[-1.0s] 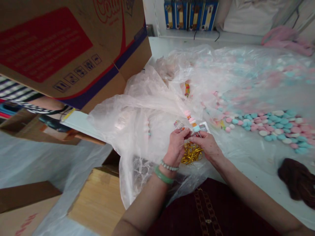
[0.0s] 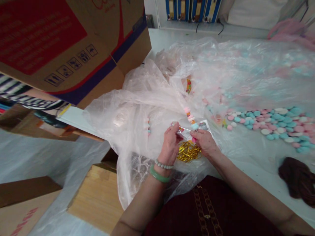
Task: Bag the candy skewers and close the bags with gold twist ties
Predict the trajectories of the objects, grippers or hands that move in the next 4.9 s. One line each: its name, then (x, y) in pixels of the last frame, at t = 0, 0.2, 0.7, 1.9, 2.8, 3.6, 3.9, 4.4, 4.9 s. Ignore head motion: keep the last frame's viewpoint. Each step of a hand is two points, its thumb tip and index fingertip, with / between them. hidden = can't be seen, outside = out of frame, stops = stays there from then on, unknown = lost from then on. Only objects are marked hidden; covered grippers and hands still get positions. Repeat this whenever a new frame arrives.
pastel marshmallow candy skewer: (191, 119) (190, 120) (186, 121) (189, 118) (181, 134) (182, 134) (181, 133) (179, 133) (178, 133)
clear printed candy bag: (183, 132) (182, 131) (179, 133) (171, 128) (157, 125) (166, 126) stops
left hand: (180, 123)/(180, 129) (187, 128)/(184, 131) (180, 126)/(178, 132) (173, 124)/(173, 128) (159, 121)/(160, 124) (171, 124)/(172, 126) (173, 124)/(174, 127) (174, 124)/(178, 128) (169, 123)/(176, 129)
right hand: (189, 132)/(191, 137) (189, 131)/(192, 137) (187, 138)/(191, 139) (192, 129)/(194, 137) (193, 144)/(192, 144) (190, 144)/(195, 153) (192, 143)/(191, 145) (185, 145)/(186, 152) (188, 145)/(186, 148)

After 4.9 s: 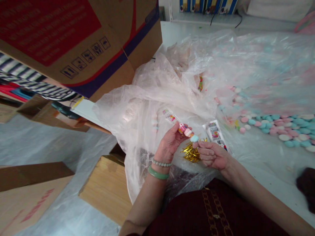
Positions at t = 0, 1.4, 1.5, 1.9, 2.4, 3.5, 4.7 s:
pastel marshmallow candy skewer: (187, 132) (182, 128) (182, 128) (183, 125) (178, 131) (182, 125) (176, 124)
clear printed candy bag: (176, 122) (175, 123) (176, 124) (179, 121) (173, 128) (181, 124) (175, 124)
left hand: (179, 121)/(186, 127) (180, 121)/(186, 125) (179, 120)/(185, 125) (185, 122)/(190, 127) (170, 121)/(175, 123) (197, 132)/(193, 132) (191, 128)/(194, 131)
right hand: (197, 144)/(195, 148) (193, 139)/(195, 144) (195, 140)/(197, 144) (192, 137)/(191, 141) (191, 139)/(192, 144) (198, 137)/(196, 126) (197, 139)/(190, 132)

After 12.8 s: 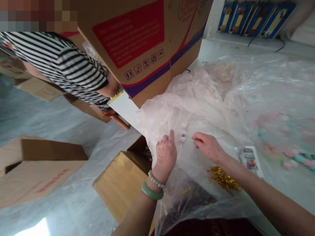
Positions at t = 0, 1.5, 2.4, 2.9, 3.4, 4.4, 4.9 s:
pastel marshmallow candy skewer: (184, 133) (211, 134) (301, 149) (296, 155) (245, 146) (238, 140) (236, 138)
clear printed candy bag: hidden hidden (251, 166) (257, 165) (228, 150) (220, 149) (222, 153)
stack of printed candy bags: (251, 162) (251, 162) (263, 177) (270, 177) (258, 162) stops
left hand: (172, 143)/(172, 132) (194, 159)/(196, 160) (251, 163)/(235, 160) (243, 154)/(242, 162) (234, 149)/(232, 149) (219, 142)/(215, 143) (215, 140)/(216, 147)
right hand: (196, 142)/(192, 144) (221, 142)/(218, 143) (286, 171)/(284, 168) (273, 168)/(268, 166) (234, 163)/(233, 163) (230, 159)/(234, 162) (230, 154)/(231, 158)

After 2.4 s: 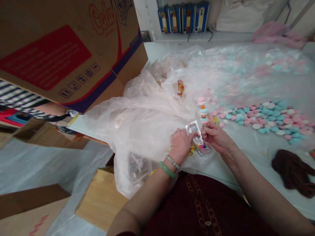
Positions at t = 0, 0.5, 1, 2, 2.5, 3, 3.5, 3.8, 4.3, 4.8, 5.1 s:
pastel marshmallow candy skewer: (203, 111) (207, 117) (179, 123) (176, 121) (175, 119) (177, 119) (178, 128) (177, 131) (175, 134) stops
clear printed candy bag: (197, 136) (197, 134) (172, 131) (170, 133) (172, 134) (167, 130) (161, 127) (160, 127) (162, 129) stops
stack of printed candy bags: (199, 140) (200, 139) (189, 131) stops
left hand: (195, 134)/(187, 136) (189, 130)/(190, 136) (172, 128)/(174, 128) (166, 127)/(166, 129) (164, 126)/(167, 132) (164, 128)/(165, 129) (156, 126)/(158, 126) (154, 125)/(156, 125) (160, 124)/(165, 127) (164, 126)/(167, 127) (168, 128)/(169, 128)
right hand: (204, 130)/(206, 129) (201, 131)/(201, 131) (179, 139)/(180, 139) (178, 137)/(182, 138) (177, 133)/(180, 136) (185, 129)/(184, 132) (194, 139)/(191, 138) (195, 141)/(190, 138) (190, 140)/(188, 140) (184, 145)/(186, 146) (185, 143)/(187, 146)

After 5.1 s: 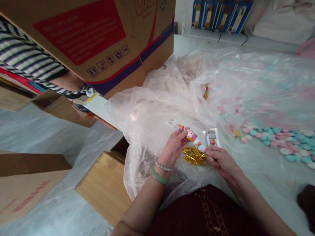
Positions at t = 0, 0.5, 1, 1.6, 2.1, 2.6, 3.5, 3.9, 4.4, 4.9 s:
pastel marshmallow candy skewer: (195, 140) (192, 140) (190, 138) (189, 138) (190, 135) (187, 133) (189, 135) (189, 133) (187, 129) (188, 128)
left hand: (189, 130)/(189, 131) (187, 129)/(190, 133) (185, 130)/(188, 132) (187, 128)/(190, 128) (190, 128)/(192, 131) (181, 120)/(187, 122) (185, 125)/(190, 129) (188, 124)/(189, 128) (190, 124)/(189, 125) (196, 132)/(194, 141)
right hand: (205, 151)/(206, 154) (204, 153)/(201, 154) (200, 150)/(200, 152) (196, 152)/(199, 153) (198, 145)/(199, 150) (198, 144)/(200, 149) (199, 144)/(197, 147) (197, 140)/(196, 145) (195, 141)/(194, 146) (201, 142)/(197, 144)

